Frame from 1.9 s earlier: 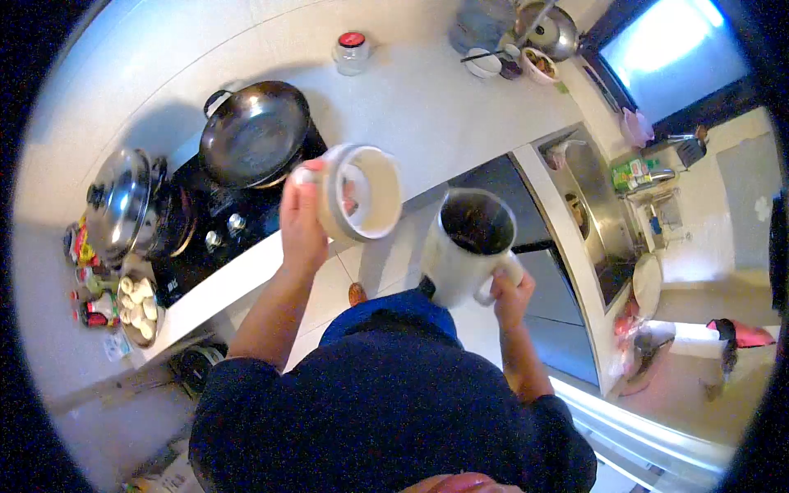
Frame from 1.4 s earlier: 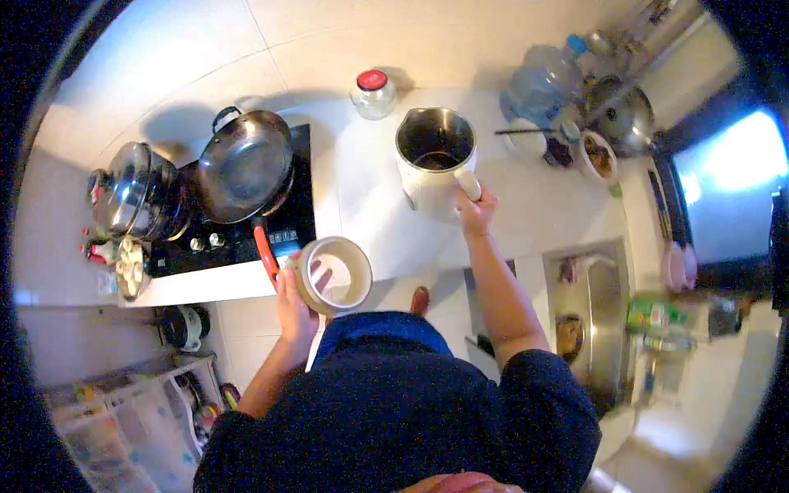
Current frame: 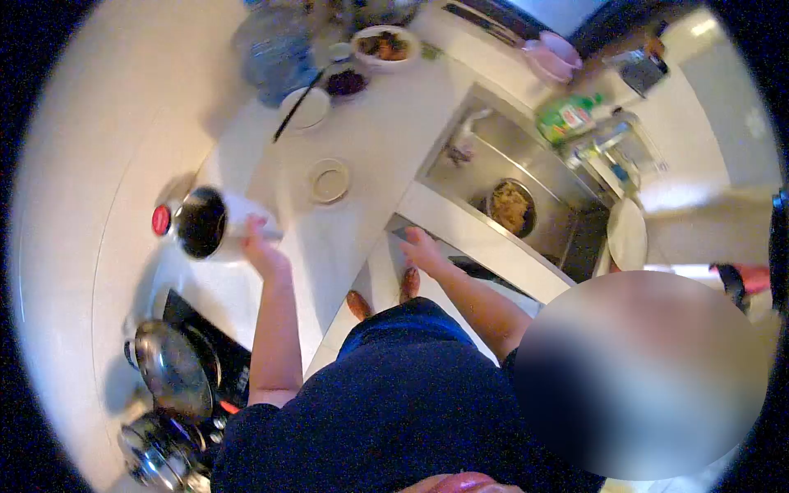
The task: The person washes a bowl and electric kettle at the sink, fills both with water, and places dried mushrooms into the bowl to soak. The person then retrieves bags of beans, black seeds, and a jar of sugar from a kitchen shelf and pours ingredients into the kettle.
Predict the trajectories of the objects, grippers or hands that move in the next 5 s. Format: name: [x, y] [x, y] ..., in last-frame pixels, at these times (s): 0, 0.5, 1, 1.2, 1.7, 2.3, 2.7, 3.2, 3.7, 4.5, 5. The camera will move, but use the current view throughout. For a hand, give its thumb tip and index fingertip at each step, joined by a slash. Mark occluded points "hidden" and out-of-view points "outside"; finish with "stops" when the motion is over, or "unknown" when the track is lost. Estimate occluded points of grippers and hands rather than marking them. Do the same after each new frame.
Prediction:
white electric kettle: [222, 226] [417, 194] [558, 161] [545, 144] [537, 130] [530, 128] [533, 133] [523, 130] [523, 132] [519, 134] [533, 142]
steel bowl of dried mushrooms: [510, 207] [510, 207] [510, 207] [510, 207] [510, 207] [499, 215] [527, 199] [518, 202] [513, 206] [521, 206] [521, 207]
left hand: [247, 224]/[253, 220] [412, 232]/[406, 248] [567, 168]/[551, 160] [550, 148]/[532, 141] [538, 132]/[522, 131] [528, 133]/[517, 134] [530, 137]/[521, 139] [522, 136]/[514, 138] [520, 136]/[514, 139] [517, 135]/[510, 140] [529, 139]/[523, 142]
right hand: [404, 241]/[408, 231] [575, 202]/[580, 195] [576, 168]/[574, 163] [575, 167]/[573, 162] [569, 168]/[569, 161] [510, 247]/[514, 245] [543, 212]/[548, 213] [511, 198]/[514, 195] [511, 214]/[513, 207] [516, 219]/[515, 209] [523, 228]/[524, 228]

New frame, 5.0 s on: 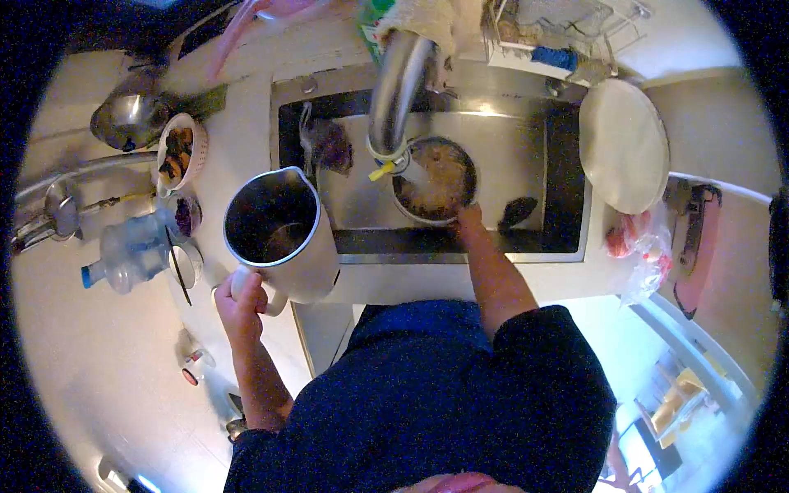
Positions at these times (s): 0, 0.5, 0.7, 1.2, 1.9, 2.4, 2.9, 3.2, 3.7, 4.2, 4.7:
white electric kettle: [281, 234] [296, 230] [316, 212] [387, 183] [402, 188] [392, 172] [335, 227] [332, 232] [349, 212] [371, 188] [373, 189]
steel bowl of dried mushrooms: [434, 180] [476, 160] [507, 150] stops
metal faucet handle: [441, 86] [441, 86] [441, 86] [441, 86] [459, 83] [471, 80] [446, 78] [446, 78] [450, 83] [442, 81] [438, 77]
left hand: [253, 273]/[254, 281] [269, 273]/[269, 274] [299, 257]/[295, 249] [366, 211]/[364, 197] [384, 211]/[379, 196] [383, 201]/[374, 193] [384, 198]/[356, 193] [365, 201]/[354, 198] [364, 195]/[342, 191] [372, 208]/[360, 197] [376, 212]/[367, 204]
right hand: [448, 207]/[456, 199] [485, 211]/[493, 199] [509, 198]/[516, 191] [528, 228]/[527, 220] [485, 162]/[490, 152] [458, 88]/[460, 78] [492, 187]/[490, 179] [489, 204]/[487, 195] [465, 94]/[464, 83] [443, 101]/[449, 95] [450, 107]/[455, 95]

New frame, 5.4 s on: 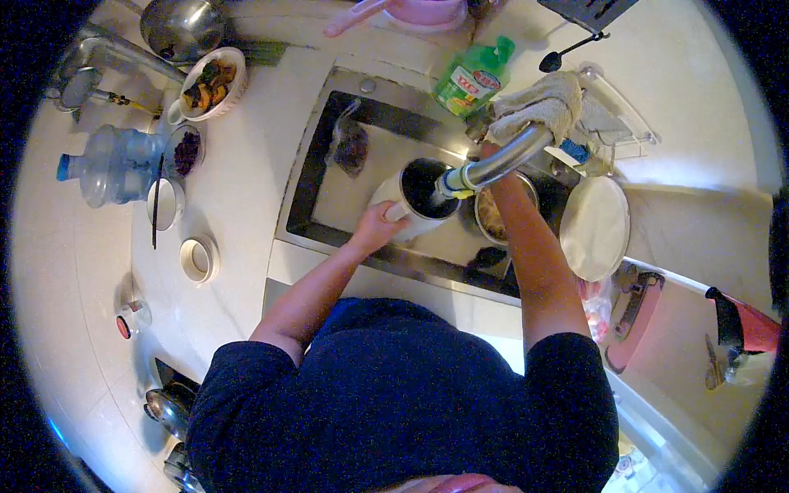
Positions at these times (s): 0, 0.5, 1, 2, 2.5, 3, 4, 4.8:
white electric kettle: [417, 197] [416, 198] [415, 197] [417, 194] [399, 194] [223, 202] [212, 224] [212, 224]
metal faucet handle: [480, 128] [480, 128] [480, 127] [478, 125] [480, 125] [491, 114] hidden hidden
left hand: [406, 222]/[404, 212] [407, 220]/[404, 207] [407, 220]/[402, 204] [409, 218]/[403, 201] [386, 228]/[380, 213] [222, 261]/[216, 254] [346, 456]/[344, 454] outside
right hand: [480, 161]/[488, 152] [482, 161]/[490, 151] [484, 160]/[491, 149] [486, 160]/[491, 147] [501, 149]/[504, 135] [483, 228]/[486, 215] [328, 399]/[319, 392] outside

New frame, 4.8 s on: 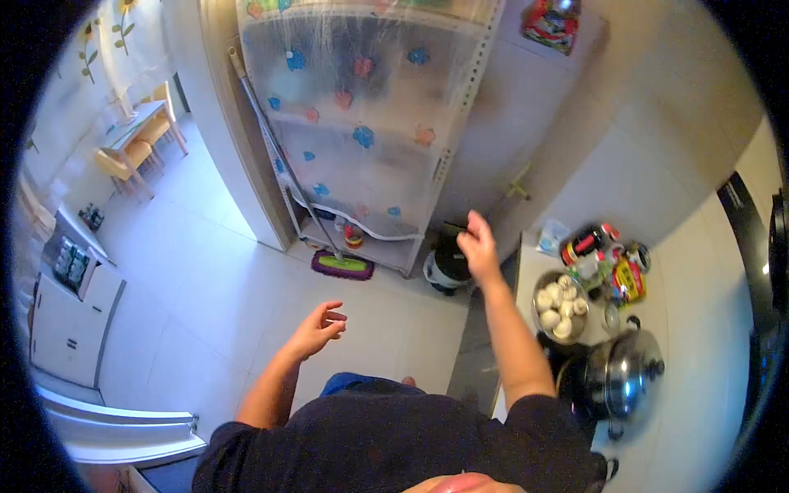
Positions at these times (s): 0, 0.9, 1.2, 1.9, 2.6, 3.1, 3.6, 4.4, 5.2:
translucent patterned plastic curtain: [357, 123] [337, 73] [317, 62] [297, 68] [303, 38] [455, 218] stops
clear zip bag of red beans: hidden hidden outside outside [421, 23] [452, 242] [403, 416] outside outside
clear zip bag of black seeds: hidden hidden hidden hidden hidden [510, 211] [427, 457] outside outside
left hand: [342, 327]/[341, 309] [391, 25]/[380, 16] outside outside [362, 2]/outside [466, 197]/[462, 194] [434, 411]/[436, 403] outside outside
right hand: [458, 238]/[469, 216] [381, 66]/[375, 62] outside outside outside [506, 226]/[509, 218] [406, 449]/[418, 439] outside outside

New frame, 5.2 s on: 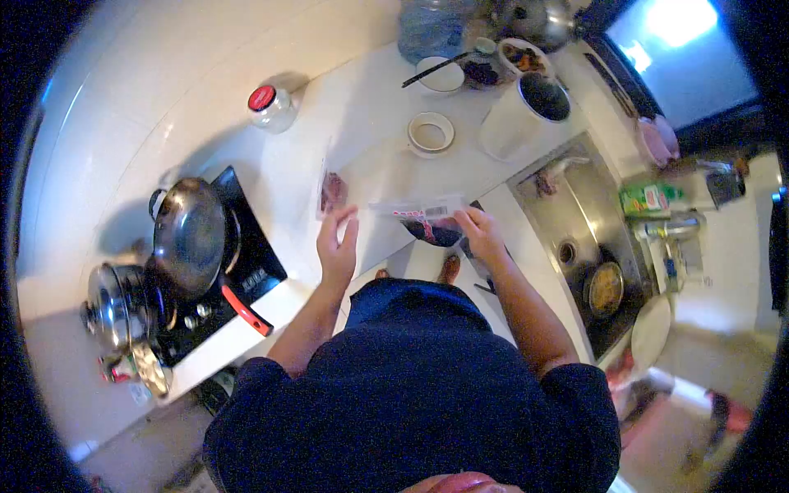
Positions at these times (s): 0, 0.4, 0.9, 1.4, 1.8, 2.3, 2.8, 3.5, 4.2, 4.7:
clear zip bag of black seeds: [428, 223] [437, 193] [437, 187] [440, 184] [437, 185] [434, 187] [477, 177] [586, 146] [572, 152] [575, 170]
left hand: [359, 220]/[354, 208] [433, 197]/[427, 197] [436, 189]/[434, 186] [440, 187]/[435, 183] [445, 193]/[436, 198] [416, 172]/[416, 172] [466, 149]/[472, 151] [525, 132]/[526, 136] [569, 135]/[559, 120] [575, 178]/[567, 140]
right hand: [458, 213]/[454, 218] [468, 170]/[468, 169] [444, 184]/[437, 188] [443, 179]/[441, 188] [443, 184]/[446, 191] [460, 183]/[467, 192] [463, 215]/[461, 187] [602, 146]/[590, 148] [581, 169]/[567, 156] [570, 186]/[568, 144]

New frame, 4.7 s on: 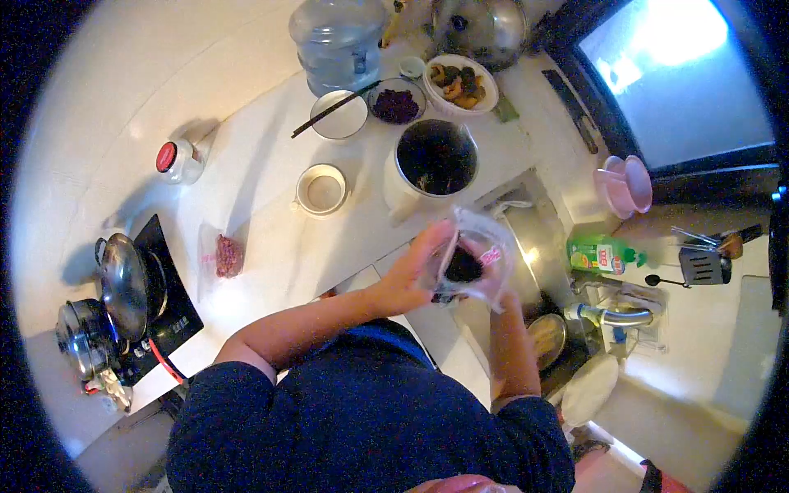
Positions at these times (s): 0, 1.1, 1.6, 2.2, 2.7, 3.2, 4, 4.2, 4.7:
white electric kettle: [432, 169] [432, 169] [432, 169] [432, 169] [430, 167] [449, 191] [431, 168] [425, 162] [425, 162]
clear zip bag of red beans: [224, 254] [224, 254] [223, 256] [286, 312] [321, 266] [325, 270] [331, 275] [333, 275] [427, 267]
clear zip bag of black seeds: [469, 259] [362, 285] [271, 222] stops
left hand: [443, 291]/[447, 231] [320, 288]/[308, 264] [194, 270]/[194, 264] [262, 303]/[249, 305] [312, 269]/[300, 273] [315, 267]/[303, 269] [327, 264]/[318, 266] [337, 248]/[332, 254] [400, 201]/[414, 192]
right hand: [449, 287]/[457, 229] [361, 275]/[355, 261] [274, 243]/[276, 227] [274, 301]/[279, 301] [382, 213]/[388, 210] [451, 250]/[443, 252] [431, 234]/[426, 234] [440, 255]/[448, 243] [413, 285]/[426, 226]

